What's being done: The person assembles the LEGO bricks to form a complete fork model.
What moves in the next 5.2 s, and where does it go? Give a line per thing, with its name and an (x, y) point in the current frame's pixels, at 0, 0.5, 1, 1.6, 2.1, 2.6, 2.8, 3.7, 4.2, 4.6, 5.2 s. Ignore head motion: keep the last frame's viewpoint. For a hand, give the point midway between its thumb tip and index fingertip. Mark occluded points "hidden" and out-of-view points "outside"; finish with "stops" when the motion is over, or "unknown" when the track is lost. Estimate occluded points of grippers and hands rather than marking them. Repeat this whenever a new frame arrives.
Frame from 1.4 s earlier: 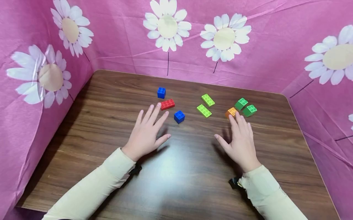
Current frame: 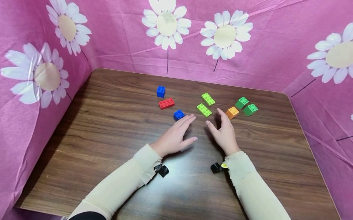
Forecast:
lime green flat LEGO plate: (204, 110) (204, 110) (204, 110) (204, 110) (205, 111) (205, 112) (206, 113) (205, 115) (201, 120) (198, 123) (191, 129)
lime green flat LEGO plate: (208, 99) (208, 99) (208, 99) (208, 99) (208, 98) (208, 99) (208, 99) (209, 101) (207, 107) (207, 110) (206, 119)
blue square LEGO brick: (179, 116) (179, 116) (178, 114) (174, 108) stops
left hand: (199, 127) (203, 124) (204, 117) (204, 107) (207, 110) (208, 110) (208, 111) (205, 113) (201, 118) (197, 121) (190, 127)
right hand: (217, 116) (216, 110) (217, 105) (217, 100) (214, 101) (215, 102) (215, 102) (216, 104) (216, 109) (215, 113) (215, 122)

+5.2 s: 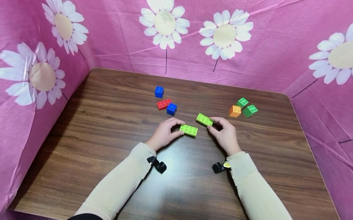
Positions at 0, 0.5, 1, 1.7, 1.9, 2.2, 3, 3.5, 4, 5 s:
lime green flat LEGO plate: (189, 130) (179, 137) (174, 140) (179, 138) (181, 138) stops
lime green flat LEGO plate: (205, 120) (206, 130) (205, 134) (201, 137) stops
left hand: (188, 128) (178, 136) (174, 139) (178, 139) (180, 138) stops
right hand: (214, 123) (215, 133) (215, 137) (211, 140) (209, 141) (209, 142) (209, 142) (210, 140) (227, 127) (242, 106)

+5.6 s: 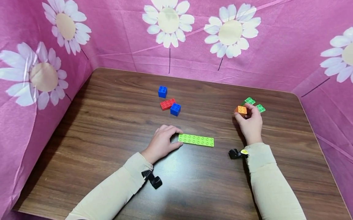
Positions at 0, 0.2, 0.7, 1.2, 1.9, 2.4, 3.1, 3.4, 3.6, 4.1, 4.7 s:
orange square LEGO brick: (240, 111) (240, 111) (237, 111) (228, 118) (210, 130) (200, 135) stops
right hand: (246, 108) (245, 108) (244, 110) (234, 116) (215, 130) (205, 137) (202, 137) stops

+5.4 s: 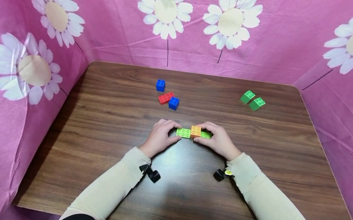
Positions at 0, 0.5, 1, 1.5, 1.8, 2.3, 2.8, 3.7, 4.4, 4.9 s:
right hand: (198, 134) (215, 122) (233, 114) (249, 107) (259, 104) (265, 99) (265, 98) (265, 99) (264, 100) (259, 101)

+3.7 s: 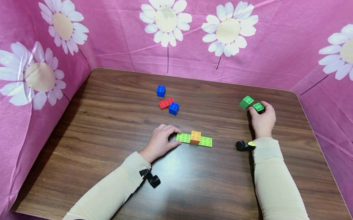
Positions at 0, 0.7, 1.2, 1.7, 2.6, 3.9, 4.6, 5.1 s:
green square LEGO brick: (258, 108) (257, 109) (254, 110) (245, 114) (223, 127) (211, 139) stops
right hand: (263, 103) (262, 104) (258, 106) (248, 111) (226, 125) (211, 140) stops

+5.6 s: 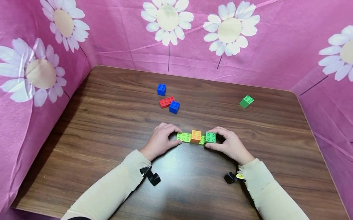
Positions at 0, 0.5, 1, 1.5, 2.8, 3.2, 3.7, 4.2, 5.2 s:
green square LEGO brick: (247, 101) (247, 101) (247, 101) (247, 101) (247, 101) (247, 101) (246, 102) (237, 102) (196, 121)
right hand: (211, 140) (221, 127) (226, 122) (236, 113) (256, 101) (256, 99) (253, 101) (242, 101) (201, 122)

